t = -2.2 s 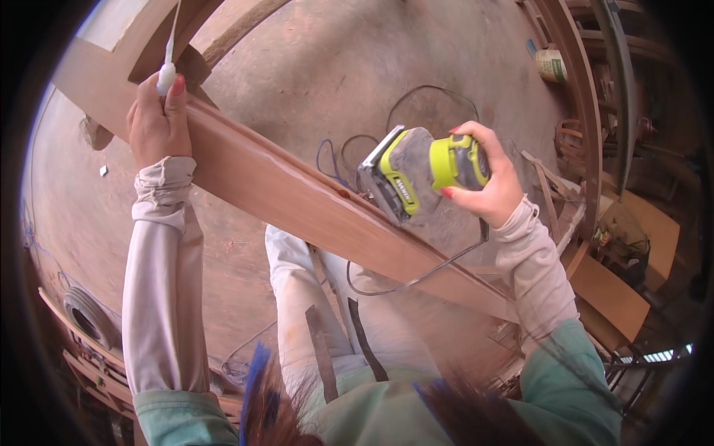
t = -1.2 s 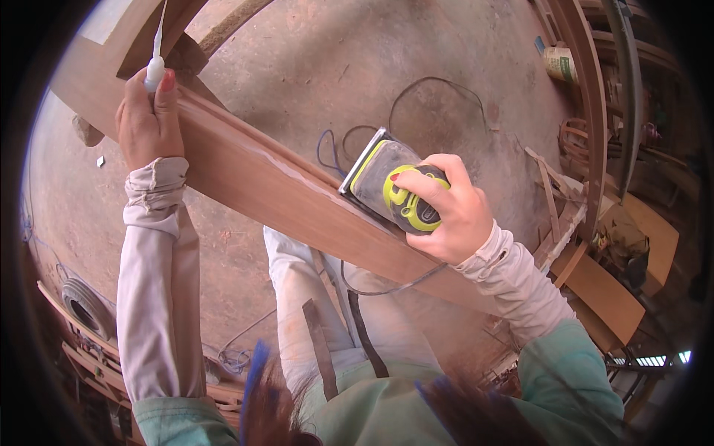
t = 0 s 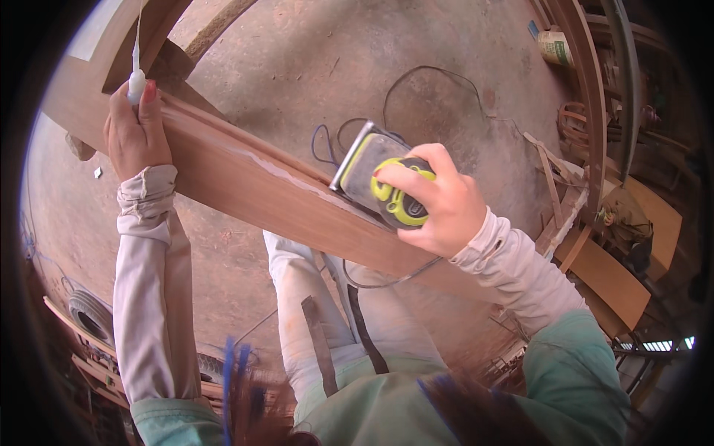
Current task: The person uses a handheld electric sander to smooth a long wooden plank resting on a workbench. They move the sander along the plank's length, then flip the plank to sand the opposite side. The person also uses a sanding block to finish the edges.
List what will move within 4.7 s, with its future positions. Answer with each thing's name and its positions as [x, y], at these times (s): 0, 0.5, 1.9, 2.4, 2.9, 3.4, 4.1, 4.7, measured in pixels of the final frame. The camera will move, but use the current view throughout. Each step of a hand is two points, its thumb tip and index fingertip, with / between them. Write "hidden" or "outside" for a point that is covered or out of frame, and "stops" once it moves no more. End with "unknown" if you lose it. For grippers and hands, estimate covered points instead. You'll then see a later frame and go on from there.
green and gray electric sander: [384, 180] [383, 177] [375, 174] [380, 177] [395, 187] [420, 200] [380, 178] [380, 175]
right hand: [402, 218]/[382, 177] [404, 218]/[381, 174] [400, 220]/[373, 175] [405, 220]/[381, 176] [415, 227]/[396, 184] [435, 237]/[423, 198] [402, 223]/[381, 180] [402, 223]/[376, 182]

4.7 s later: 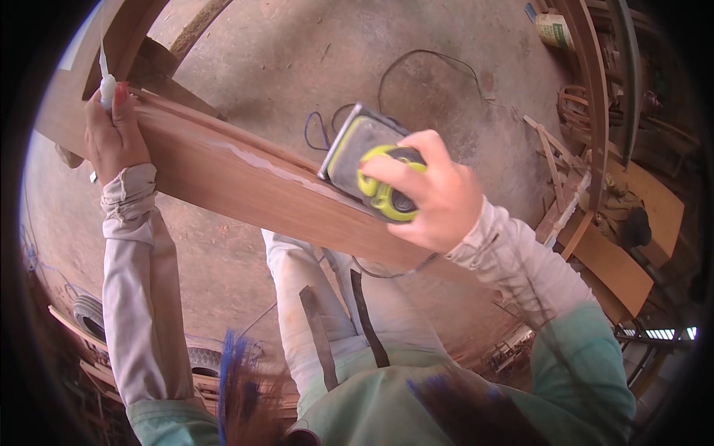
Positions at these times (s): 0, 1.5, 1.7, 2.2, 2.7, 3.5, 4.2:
green and gray electric sander: [371, 163] [404, 179] [451, 194] [468, 202] [466, 203] [460, 200] [418, 184]
small white glue bottle with long nozzle: [107, 90] [113, 90] [186, 113] [245, 136] [251, 139] [250, 136] [144, 80]
left hand: [121, 86]/[116, 86] [126, 91]/[122, 77] [169, 117]/[185, 90] [231, 145]/[243, 123] [237, 145]/[245, 124] [229, 136]/[244, 121] [150, 94]/[145, 71]
right hand: [397, 213]/[367, 171] [413, 225]/[401, 187] [460, 234]/[464, 194] [479, 238]/[492, 200] [477, 237]/[491, 200] [473, 235]/[485, 196] [434, 231]/[432, 187]

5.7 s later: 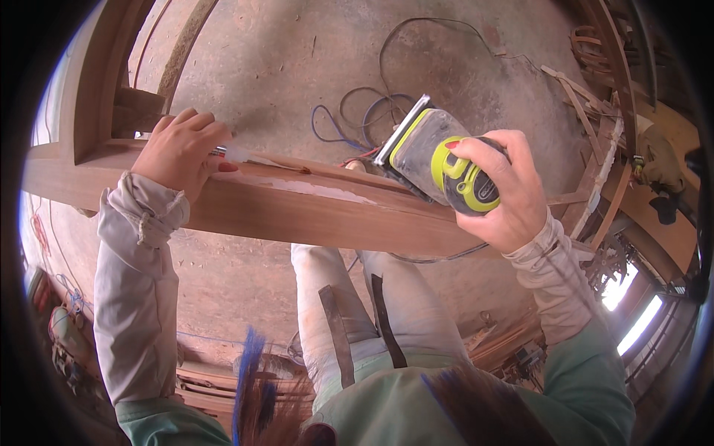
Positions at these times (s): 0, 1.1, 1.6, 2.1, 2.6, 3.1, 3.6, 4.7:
green and gray electric sander: [440, 156] [353, 143] [343, 144] [346, 144] [346, 143] [342, 140] [328, 135] [364, 146]
small white glue bottle with long nozzle: [231, 154] [100, 135] [100, 133] [100, 132] stops
left hand: [211, 160]/[218, 141] [106, 138]/[110, 133] [108, 135]/[107, 132] stops
right hand: [466, 199]/[456, 147] [380, 198]/[330, 163] [392, 195]/[337, 147] [380, 188]/[328, 148] [379, 190]/[332, 150] [390, 190]/[329, 143] [376, 185]/[315, 139] [413, 203]/[360, 154]

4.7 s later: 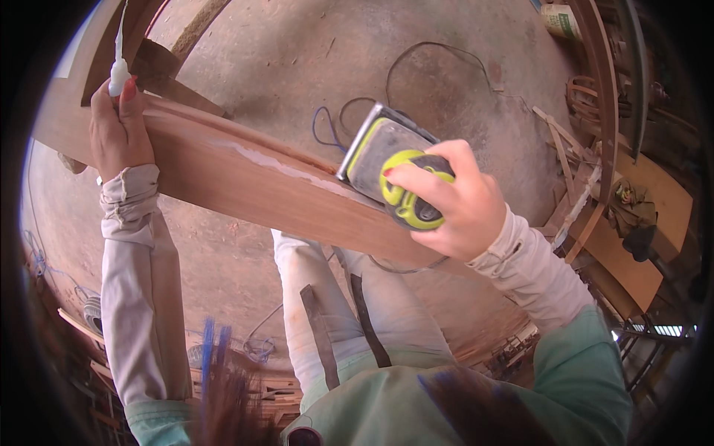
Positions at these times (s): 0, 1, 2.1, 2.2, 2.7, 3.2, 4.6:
green and gray electric sander: [394, 166] [384, 161] [419, 149] [420, 153] [421, 169] [386, 171] [378, 162]
small white glue bottle with long nozzle: [118, 76] [121, 73] [124, 77] [125, 75] [131, 71] [137, 73] [135, 79]
left hand: [130, 83]/[123, 78] [133, 80]/[124, 78] [134, 83]/[124, 79] [134, 82]/[124, 77] [141, 79]/[130, 74] [147, 81]/[134, 77] [146, 86]/[133, 80]
right hand: [421, 221]/[396, 175] [388, 218]/[371, 169] [440, 186]/[463, 128] [438, 187]/[466, 128] [464, 211]/[426, 196] [436, 212]/[417, 240] [429, 208]/[407, 224]

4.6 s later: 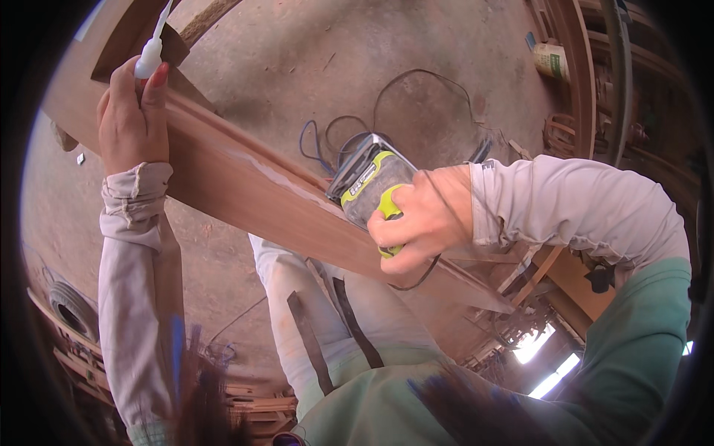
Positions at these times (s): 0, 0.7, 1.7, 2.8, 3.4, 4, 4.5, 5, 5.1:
green and gray electric sander: [376, 188] [381, 193] [486, 187] [443, 335] [418, 343] [425, 358] [471, 337] [510, 302] [514, 293]
small white glue bottle with long nozzle: [148, 59] [150, 59] [137, 60] [325, 134] [451, 211] [503, 264] [526, 248] [523, 251] [523, 255]
left hand: [160, 70]/[146, 59] [162, 70]/[149, 60] [143, 69]/[135, 61] [308, 120]/[302, 104] [442, 191]/[441, 182] [497, 259]/[497, 243] [519, 243]/[521, 234] [515, 246]/[516, 237] [514, 250]/[514, 243]
right hand: [417, 235]/[397, 247] [417, 245]/[403, 248] [498, 234]/[499, 208] [437, 343]/[456, 344] [415, 348]/[421, 351] [423, 364]/[423, 367] [468, 341]/[471, 346] [505, 306]/[512, 305] [508, 298]/[516, 295]

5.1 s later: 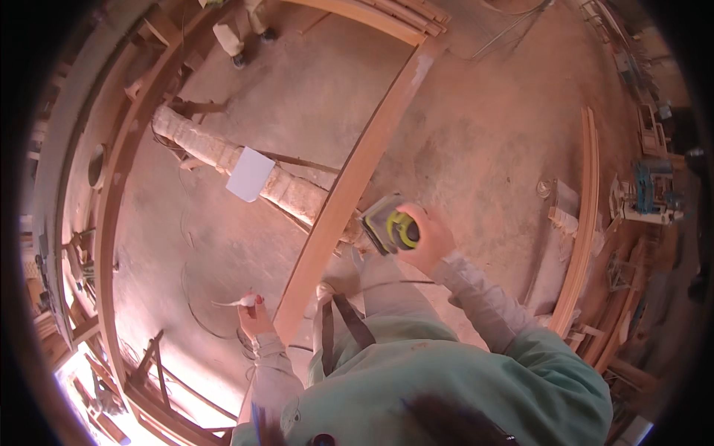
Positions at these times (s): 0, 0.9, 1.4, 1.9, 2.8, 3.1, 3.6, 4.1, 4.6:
green and gray electric sander: [389, 226] [361, 173] [358, 174] [375, 189] [368, 189] [366, 193] [365, 194] [362, 189] [364, 184]
small white glue bottle with long nozzle: [248, 301] [291, 202] stops
left hand: [258, 295]/[250, 289] [300, 209]/[290, 197] [334, 236]/[312, 224] [376, 212]/[347, 198] [356, 212]/[350, 208] [340, 174]/[338, 199] [350, 179]/[340, 199] [339, 197]/[330, 209] [349, 196]/[344, 196]
right hand: [404, 246]/[403, 210] [374, 193]/[366, 156] [367, 191]/[366, 152] [391, 198]/[393, 176] [388, 198]/[393, 192] [373, 160]/[381, 182] [359, 162]/[373, 176] [363, 176]/[371, 150] [373, 206]/[374, 169]

